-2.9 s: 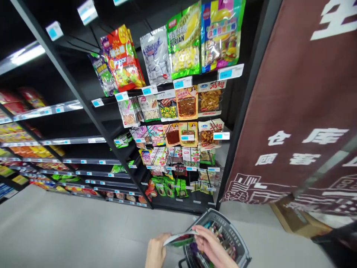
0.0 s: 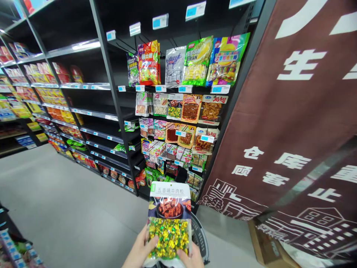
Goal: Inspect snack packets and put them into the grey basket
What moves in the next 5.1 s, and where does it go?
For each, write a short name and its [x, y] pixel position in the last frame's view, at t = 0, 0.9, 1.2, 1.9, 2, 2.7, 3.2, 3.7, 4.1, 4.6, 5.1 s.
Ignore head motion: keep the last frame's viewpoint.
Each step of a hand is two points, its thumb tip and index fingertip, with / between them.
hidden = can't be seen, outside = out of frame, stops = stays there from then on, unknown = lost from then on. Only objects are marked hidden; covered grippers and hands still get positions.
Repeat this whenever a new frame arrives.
white five-spice beef cubes snack packet: [170, 222] [176, 213] [178, 212] [180, 212] [179, 212] [178, 210] stops
left hand: [158, 234]/[160, 219] [168, 241]/[166, 232] [166, 237]/[167, 232] [171, 241]/[169, 235] [172, 242]/[168, 234] [170, 239]/[167, 233] [170, 239]/[167, 232] [172, 244]/[166, 235] stops
right hand: [178, 249]/[176, 243] [180, 241]/[184, 242] [183, 238]/[186, 241] [186, 241]/[188, 241] [185, 241]/[188, 241] [183, 238]/[187, 241] [184, 239]/[187, 241] [182, 241]/[186, 243] stops

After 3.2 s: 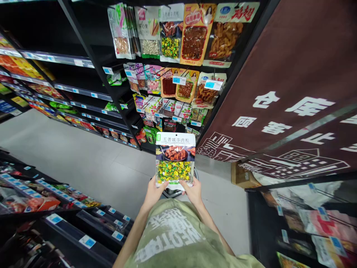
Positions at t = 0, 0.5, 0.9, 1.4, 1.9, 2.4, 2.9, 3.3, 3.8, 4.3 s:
white five-spice beef cubes snack packet: [175, 160] [174, 160] [173, 161] [173, 161] [173, 161] [173, 161] [173, 161] [177, 159] [166, 160] [168, 161]
left hand: [168, 181]/[165, 176] [170, 184]/[165, 178] [169, 183]/[165, 178] [169, 182]/[165, 178] [169, 182]/[164, 179] [169, 182]/[164, 180] [169, 182]/[163, 175] [173, 187]/[165, 167] [163, 181]/[159, 170] [167, 183]/[169, 179]
right hand: [180, 180]/[183, 180] [179, 181]/[182, 182] [178, 181]/[181, 182] [178, 181]/[181, 181] [178, 180]/[181, 182] [178, 180]/[181, 182] [178, 180]/[181, 181] [180, 179]/[183, 179] [166, 203]/[165, 180] [178, 180]/[177, 179]

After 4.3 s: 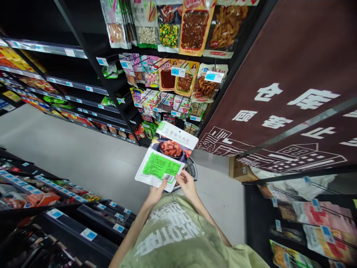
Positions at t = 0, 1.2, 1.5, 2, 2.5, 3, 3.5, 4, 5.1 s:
right hand: [176, 176]/[175, 174] [176, 181]/[177, 173] [170, 187]/[174, 171] [172, 186]/[177, 171] [175, 185]/[179, 169] [174, 181]/[179, 168] stops

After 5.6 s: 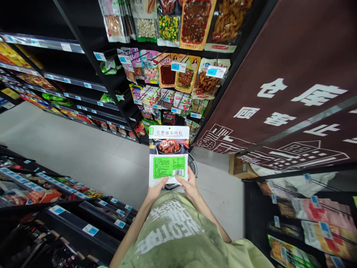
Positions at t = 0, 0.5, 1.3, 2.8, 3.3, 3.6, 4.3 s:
white five-spice beef cubes snack packet: [169, 155] [169, 155] [173, 152] [175, 151] [176, 152] [170, 153] [164, 156]
left hand: [167, 178]/[164, 184] [167, 177]/[164, 183] [163, 174]/[162, 185] [162, 174]/[162, 176] [160, 174]/[157, 164] [165, 178]/[168, 165] [164, 177]/[159, 163]
right hand: [176, 178]/[180, 166] [176, 178]/[180, 166] [179, 174]/[183, 164] [180, 173]/[185, 164] [179, 172]/[185, 164] [175, 175]/[181, 165] [166, 185]/[169, 166]

